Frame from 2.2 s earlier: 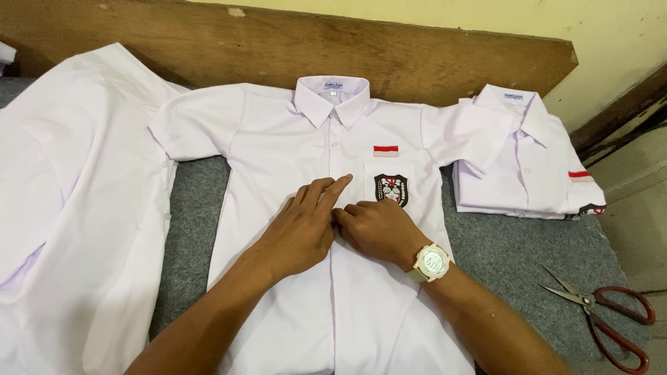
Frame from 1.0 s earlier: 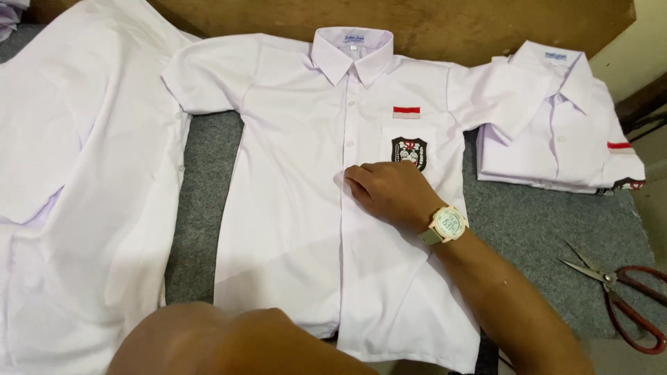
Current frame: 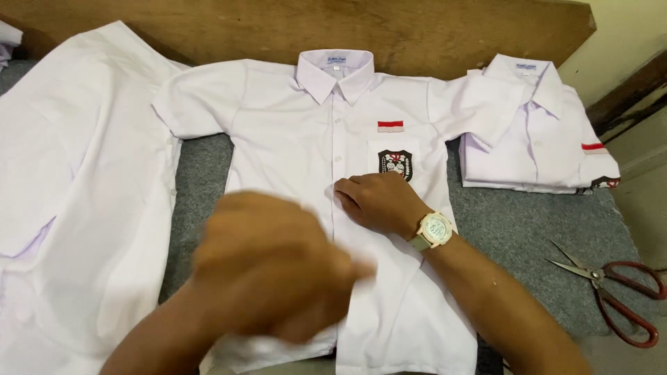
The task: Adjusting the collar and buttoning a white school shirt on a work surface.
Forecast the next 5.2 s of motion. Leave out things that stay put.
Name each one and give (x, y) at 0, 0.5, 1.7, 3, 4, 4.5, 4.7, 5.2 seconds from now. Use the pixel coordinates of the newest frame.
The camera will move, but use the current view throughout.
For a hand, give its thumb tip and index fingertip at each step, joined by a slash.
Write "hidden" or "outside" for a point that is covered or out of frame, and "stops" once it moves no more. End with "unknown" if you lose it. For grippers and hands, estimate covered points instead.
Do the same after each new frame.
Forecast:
left hand: (356, 273)/(337, 283) (316, 182)/(323, 177) (339, 215)/(335, 199) (341, 208)/(343, 195) (340, 206)/(339, 192) (335, 203)/(335, 181) (335, 201)/(336, 181) (336, 195)/(334, 179)
right hand: (345, 199)/(343, 202) (341, 202)/(345, 197) (343, 200)/(360, 205) (353, 199)/(360, 200) (351, 200)/(350, 199) (352, 203)/(347, 199) stops

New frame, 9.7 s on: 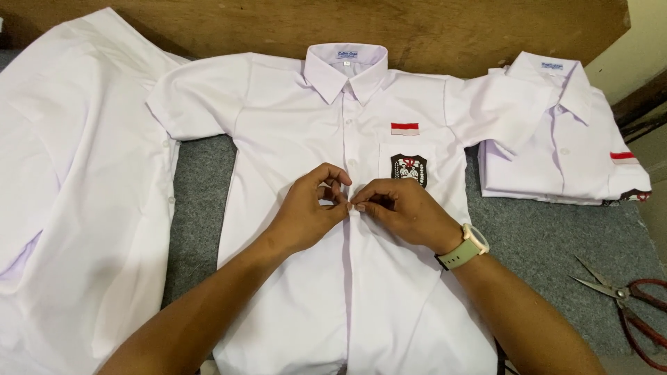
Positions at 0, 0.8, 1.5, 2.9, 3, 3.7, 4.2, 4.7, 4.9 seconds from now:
left hand: (345, 207)/(347, 188) (345, 208)/(341, 176) (346, 213)/(345, 180) (348, 210)/(341, 184) (349, 212)/(339, 187) (352, 260)/(349, 235) (367, 292)/(372, 288) (356, 314)/(366, 318) (356, 313)/(358, 329)
right hand: (359, 207)/(352, 204) (359, 219)/(353, 205) (359, 216)/(354, 204) (359, 210)/(354, 203) (358, 212)/(353, 204) (364, 201)/(348, 198) (367, 129)/(356, 103) (354, 87)/(355, 84) (355, 86)/(355, 83)

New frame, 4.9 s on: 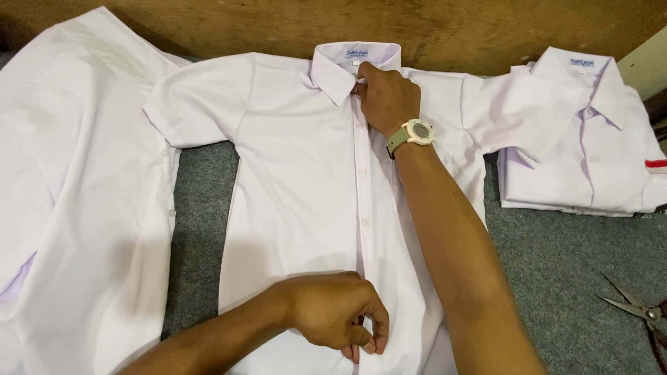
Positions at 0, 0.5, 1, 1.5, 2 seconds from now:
white short-sleeved school shirt: (356, 207) (354, 204) (363, 219) (361, 222) (358, 224)
right hand: (364, 86)/(365, 83) (364, 87)/(363, 79) (372, 153)/(369, 137) (367, 309)/(383, 305) (374, 306)/(376, 312)

